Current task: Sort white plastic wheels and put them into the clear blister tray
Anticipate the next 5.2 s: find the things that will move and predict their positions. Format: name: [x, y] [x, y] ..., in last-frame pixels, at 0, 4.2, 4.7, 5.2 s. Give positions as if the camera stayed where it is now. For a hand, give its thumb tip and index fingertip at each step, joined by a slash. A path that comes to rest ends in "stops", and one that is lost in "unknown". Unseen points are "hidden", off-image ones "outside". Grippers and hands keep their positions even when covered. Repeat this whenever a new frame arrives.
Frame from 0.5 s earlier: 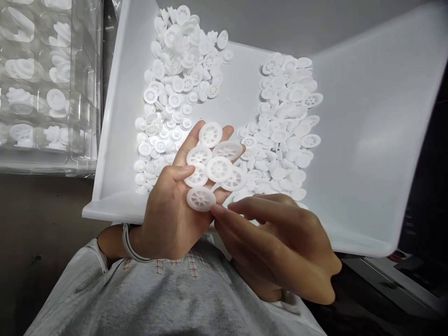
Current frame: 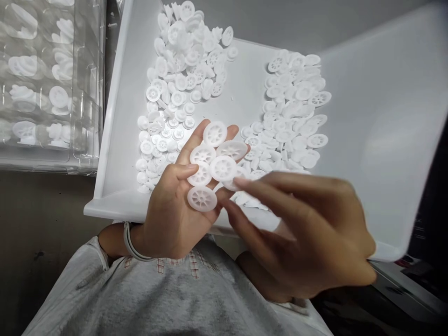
handful of white plastic wheels: [215, 166] [218, 163] [225, 162] [292, 193]
left hand: [208, 159]/[208, 118] [203, 160]/[214, 119] [220, 155]/[241, 122] [263, 213]/[239, 161]
right hand: [225, 196]/[227, 186] [231, 209]/[229, 213] [379, 203]/[345, 91] [324, 156]/[320, 106]

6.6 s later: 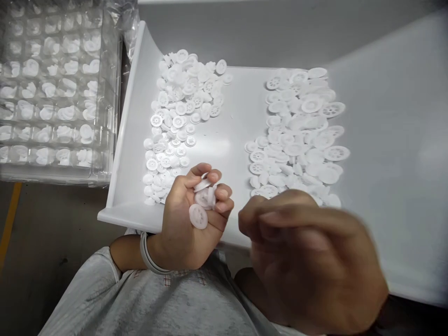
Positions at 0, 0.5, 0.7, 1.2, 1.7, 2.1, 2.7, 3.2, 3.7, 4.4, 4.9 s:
handful of white plastic wheels: [203, 201] [203, 204] [207, 204] [210, 205] [220, 211] [223, 211] [208, 217] [188, 210] [188, 207] [210, 208] [218, 218]
single white plastic wheel: hidden hidden [209, 186] [213, 184] [225, 189] [229, 190] hidden hidden hidden hidden hidden
left hand: [202, 175]/[204, 169] [207, 172]/[231, 161] [206, 169]/[230, 152] [208, 166]/[230, 146] [220, 170]/[251, 155] [224, 171]/[251, 156] [223, 179]/[232, 151] [189, 192]/[183, 144] [192, 191]/[187, 146] [223, 199]/[234, 144] [231, 216]/[231, 159]
right hand: [276, 214]/[257, 223] [211, 209]/[208, 193] [214, 216]/[207, 203] [237, 207]/[231, 199] [242, 191]/[239, 190] [253, 194]/[239, 190] unknown

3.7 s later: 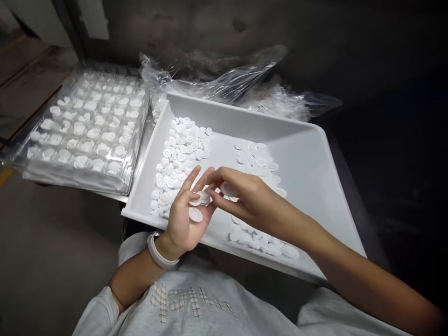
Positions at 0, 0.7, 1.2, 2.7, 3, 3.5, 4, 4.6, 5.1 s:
handful of white plastic wheels: [199, 204] [213, 205] [216, 215] [216, 207] [218, 206] [217, 200] [213, 201] [220, 203] [223, 205]
left hand: [202, 193]/[200, 167] [221, 197]/[225, 170] [225, 210]/[223, 180] [224, 204]/[219, 178] [229, 211]/[223, 177] [227, 208]/[212, 171] [218, 209]/[204, 170] [221, 208]/[213, 174] [223, 210]/[219, 174]
right hand: [205, 193]/[203, 192] [222, 191]/[215, 183] [232, 207]/[224, 205] [241, 202]/[239, 199] [233, 235]/[222, 226] [247, 240]/[230, 232] [245, 221]/[232, 219] [234, 201]/[234, 194] [240, 204]/[238, 198]

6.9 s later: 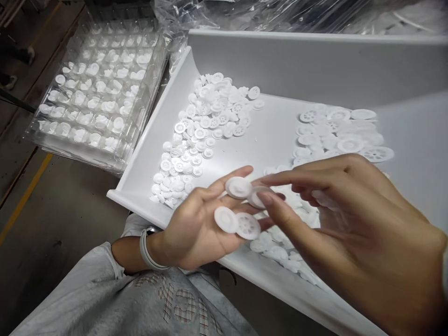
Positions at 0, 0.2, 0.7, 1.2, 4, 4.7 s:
handful of white plastic wheels: [240, 206] [237, 200] [243, 201] [233, 192] [81, 52] [80, 51]
left hand: [233, 186]/[256, 166] [215, 173]/[245, 161] [225, 179]/[253, 164] [211, 173]/[243, 156] [90, 54]/[84, 51] [92, 50]/[86, 48]
right hand: [261, 191]/[264, 186] [237, 218]/[238, 205] [245, 199]/[249, 185] [257, 215]/[250, 211] [214, 193]/[208, 204] [209, 200]/[204, 206]

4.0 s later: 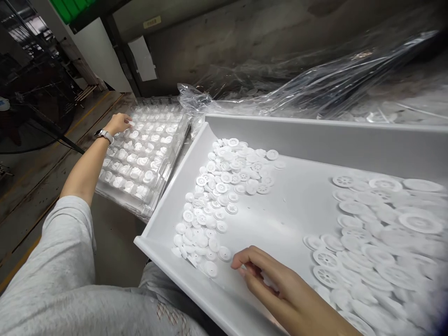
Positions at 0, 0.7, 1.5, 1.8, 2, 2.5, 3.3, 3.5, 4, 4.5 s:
large handful of white plastic wheels: [239, 162] [239, 162] [239, 162] [233, 158] [230, 157] [220, 184] [184, 288] [193, 277] [192, 267] [195, 248]
left hand: [134, 125]/[131, 122] [137, 123]/[133, 121] [103, 170]/[107, 159] [87, 219]/[95, 209] [86, 240]/[96, 232] [115, 266]/[119, 268] [180, 236]/[201, 231] [188, 237]/[209, 227] [185, 223]/[202, 227] [186, 220]/[190, 211]
right hand: [238, 262]/[232, 274] [234, 269]/[229, 275] [207, 166]/[224, 141] [214, 159]/[221, 146] [212, 154]/[219, 144] unknown

